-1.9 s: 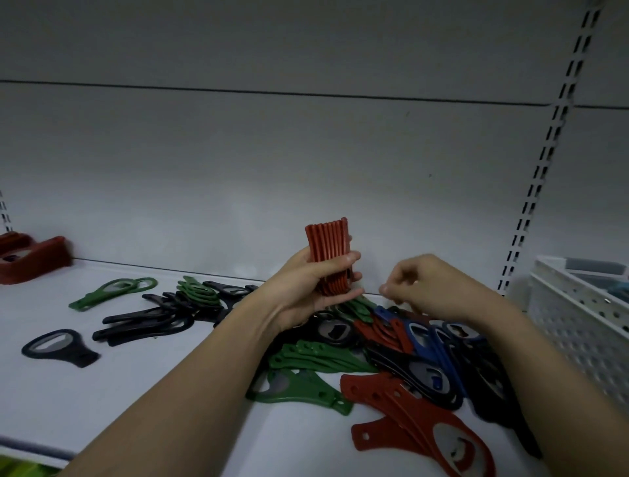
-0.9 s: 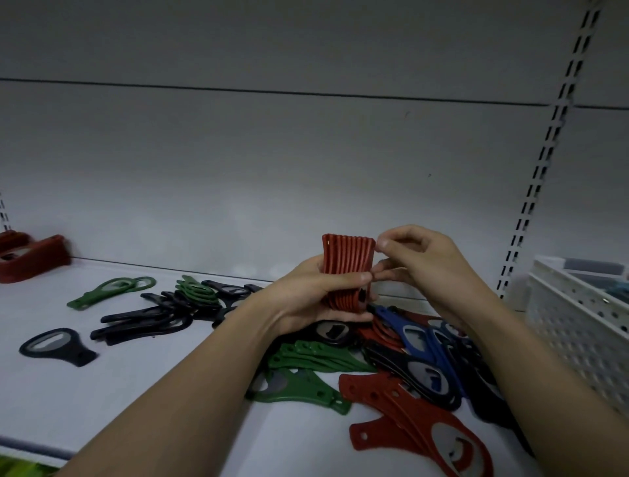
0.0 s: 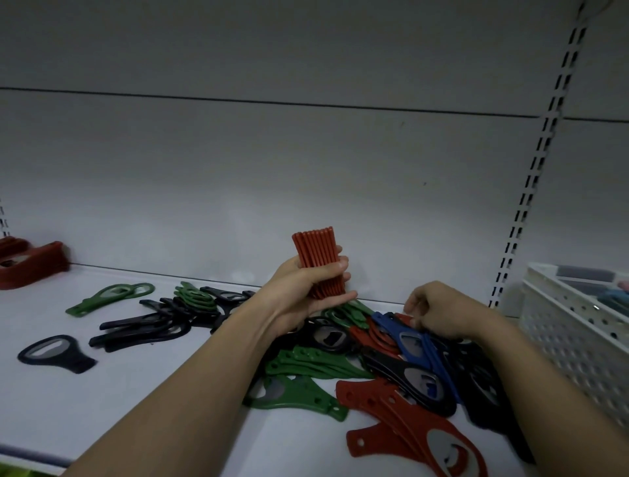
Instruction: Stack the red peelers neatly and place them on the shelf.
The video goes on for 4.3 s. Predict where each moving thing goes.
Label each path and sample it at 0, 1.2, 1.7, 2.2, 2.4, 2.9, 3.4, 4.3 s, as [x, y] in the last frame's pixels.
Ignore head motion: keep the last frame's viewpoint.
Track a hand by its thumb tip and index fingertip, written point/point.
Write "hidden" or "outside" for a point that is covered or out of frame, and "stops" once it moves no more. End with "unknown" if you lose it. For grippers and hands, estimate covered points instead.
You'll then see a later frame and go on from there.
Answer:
stack of red peelers: [319, 262] [344, 267] [359, 263] [360, 263] [307, 253] outside [66, 273] [75, 269]
red peeler: [405, 321] [369, 266] hidden hidden hidden hidden hidden hidden
left hand: [348, 268]/[347, 254] [372, 293]/[371, 274] [376, 306]/[379, 285] [375, 305]/[374, 279] [325, 282]/[317, 264] [9, 307]/outside [63, 290]/[54, 278] [189, 276]/[193, 253]
right hand: [416, 321]/[407, 317] [364, 242]/[363, 229] [339, 259]/[345, 229] [350, 245]/[346, 230] [368, 227]/[356, 220] outside/[22, 307] [101, 320]/[105, 297] [223, 262]/[216, 270]

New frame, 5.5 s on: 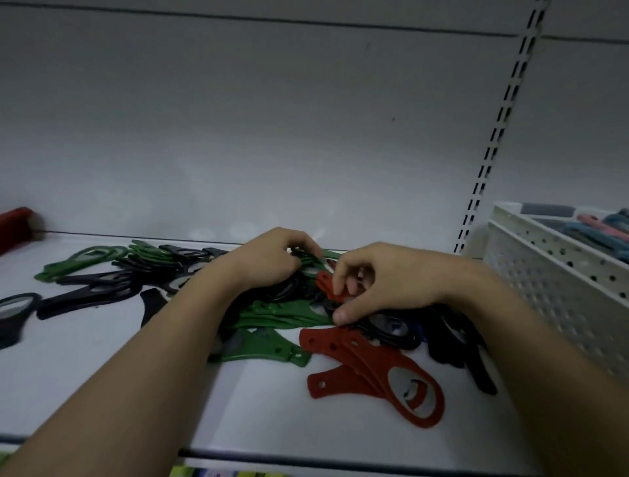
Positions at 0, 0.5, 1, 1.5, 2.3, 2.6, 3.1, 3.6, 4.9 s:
stack of red peelers: hidden [352, 270] [356, 257] [314, 217] [285, 206] [316, 221] [267, 197] [300, 218] [301, 220]
red peeler: hidden hidden hidden [350, 275] [341, 237] [325, 223] hidden hidden hidden
red peeler: hidden hidden hidden hidden hidden hidden hidden [363, 273] [357, 218]
left hand: [291, 260]/[323, 258] [294, 241]/[318, 241] [304, 234]/[320, 237] [311, 216]/[322, 219] [288, 199]/[296, 197] [332, 221]/[333, 217] [273, 195]/[276, 185] [306, 218]/[311, 206] [301, 207]/[321, 212]
right hand: [329, 316]/[335, 296] [350, 244]/[359, 254] [346, 234]/[353, 247] [347, 220]/[341, 224] [348, 211]/[341, 219] [344, 199]/[334, 199] [318, 252]/[297, 248] [361, 256]/[364, 261] [370, 188]/[371, 180]

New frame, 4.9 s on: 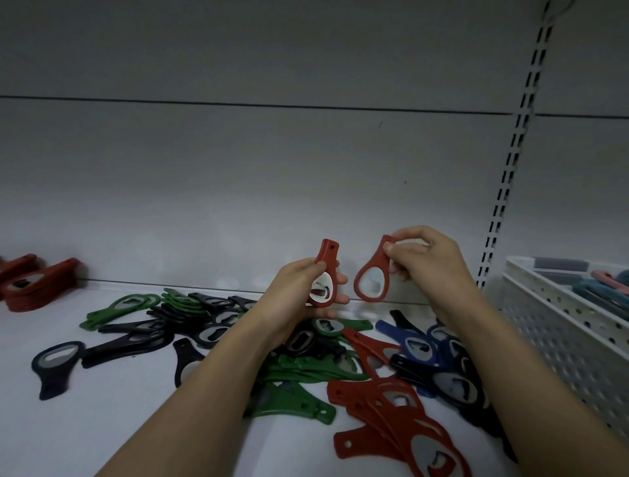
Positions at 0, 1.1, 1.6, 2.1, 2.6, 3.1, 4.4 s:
red peeler: [375, 272] [328, 273] hidden hidden hidden hidden hidden
red peeler: [375, 347] [367, 346] [361, 288] [333, 274] hidden hidden hidden
red peeler: [369, 362] [369, 362] [369, 362] [369, 362] [368, 357] [357, 295] hidden
left hand: [323, 263]/[341, 266] [323, 261]/[339, 265] [330, 262]/[348, 267] [336, 271]/[343, 259] [322, 263]/[332, 261] [308, 253]/[337, 262] [342, 271]/[336, 262]
right hand: [387, 245]/[388, 238] [352, 344]/[356, 336] [371, 260]/[368, 258] [375, 264]/[369, 265] [341, 334]/[356, 339] [366, 263]/[361, 261] [373, 409]/[368, 392]

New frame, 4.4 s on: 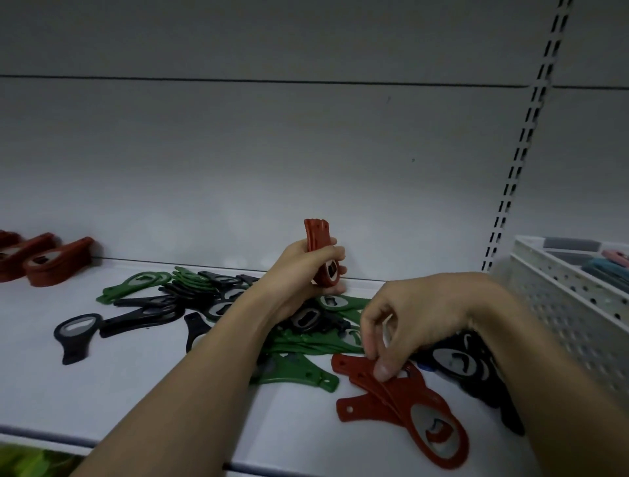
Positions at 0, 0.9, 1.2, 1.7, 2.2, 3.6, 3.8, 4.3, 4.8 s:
stack of red peelers: [322, 254] [337, 252] [346, 256] [315, 245] [317, 246] [320, 232] [320, 238] [345, 250] [318, 234]
red peeler: [425, 415] [376, 260] [363, 263] hidden hidden hidden hidden hidden hidden
red peeler: hidden [411, 402] [411, 402] [410, 402] [398, 368] hidden hidden hidden hidden
red peeler: [374, 408] [374, 408] [374, 408] [374, 408] [374, 408] [374, 408] [363, 408] [384, 249] [328, 225]
left hand: [347, 249]/[342, 241] [351, 244]/[358, 243] [367, 255]/[366, 248] [337, 248]/[337, 236] [342, 234]/[340, 237] [342, 231]/[341, 219] [345, 241]/[343, 225] [365, 264]/[374, 240] [332, 221]/[341, 225]
right hand: [375, 378]/[370, 364] [388, 229]/[385, 231] [379, 234]/[376, 228] [350, 364]/[358, 355] [357, 329]/[365, 325] [335, 344]/[336, 336] [339, 433]/[333, 397] [387, 213]/[388, 220] [359, 286]/[363, 288]

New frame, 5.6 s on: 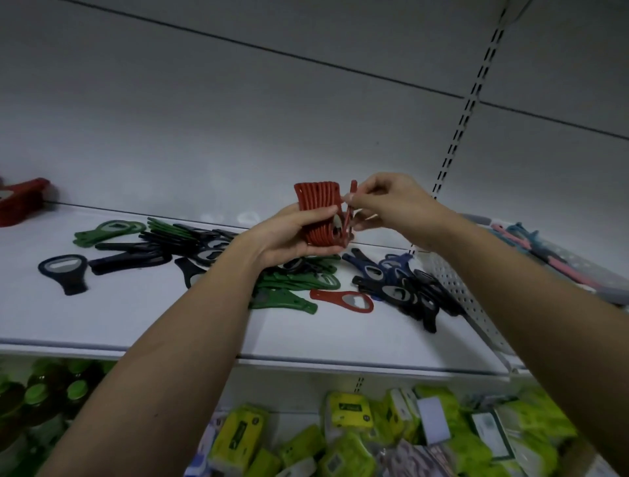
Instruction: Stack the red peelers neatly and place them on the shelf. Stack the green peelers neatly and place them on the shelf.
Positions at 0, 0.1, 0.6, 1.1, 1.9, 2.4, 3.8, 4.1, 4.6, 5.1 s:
stack of red peelers: [320, 213] [323, 215] [292, 192] [292, 203] [15, 221] outside [61, 215] stops
red peeler: [345, 300] [345, 300] [339, 298] [380, 243] hidden hidden hidden hidden hidden hidden
black peeler: [65, 271] [65, 271] [65, 271] [65, 271] [65, 271] [65, 271] [65, 271] [65, 271] [103, 278] [149, 303]
green peeler: [108, 232] [108, 232] [108, 232] [108, 232] hidden hidden [161, 239] [173, 242] hidden hidden
left hand: [338, 211]/[344, 205] [339, 214]/[347, 208] [315, 196]/[313, 184] [308, 192]/[313, 194] [86, 247]/[91, 213] outside [150, 216]/[158, 199] [169, 228]/[178, 219] [159, 226]/[173, 231] [213, 239]/[202, 236]
right hand: [346, 199]/[351, 200] [336, 196]/[342, 197] [330, 303]/[333, 286] [372, 231]/[365, 233] [126, 188]/[149, 182] [21, 249]/[52, 223] [219, 216]/[218, 210] [208, 224]/[208, 227] [196, 194]/[218, 211] [375, 267]/[374, 267]

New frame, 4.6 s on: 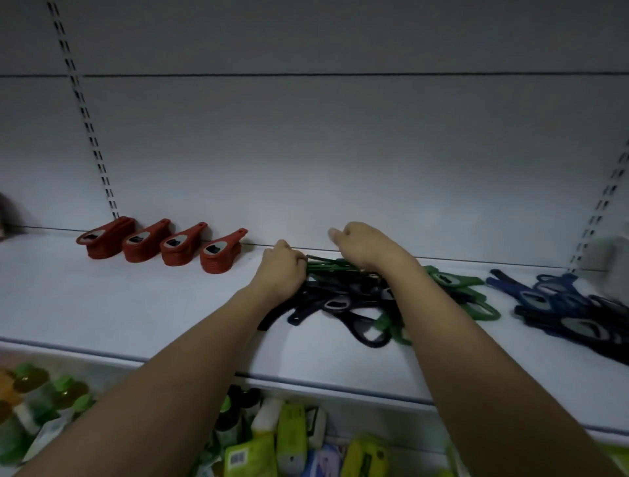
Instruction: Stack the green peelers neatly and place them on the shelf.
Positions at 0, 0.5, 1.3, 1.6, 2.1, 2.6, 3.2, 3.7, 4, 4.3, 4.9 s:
black peeler: [275, 313] [320, 339] [320, 331] stops
green peeler: hidden hidden [347, 270] [343, 263] [358, 236] [341, 239] [328, 233] [327, 218] [354, 228] [337, 226] [335, 229]
green peeler: hidden hidden hidden hidden [400, 264] [404, 267] [404, 267] [389, 233] [356, 223] [343, 220] [336, 226]
left hand: [297, 257]/[305, 260] [353, 268]/[337, 265] [324, 229]/[337, 226] [322, 209]/[338, 207] [348, 212]/[364, 203] [340, 238]/[334, 227] [336, 227]/[330, 218] [326, 204]/[340, 207] [362, 217]/[370, 216] [347, 215]/[357, 208] [339, 221]/[349, 210]
right hand: [331, 225]/[346, 238] [545, 295]/[535, 293] [356, 258]/[348, 251] [346, 270]/[339, 261] [375, 212]/[367, 207] [405, 260]/[414, 263] [387, 253]/[399, 264] [388, 228]/[386, 232] [360, 217]/[359, 221] [390, 212]/[392, 228] [427, 279]/[384, 268]

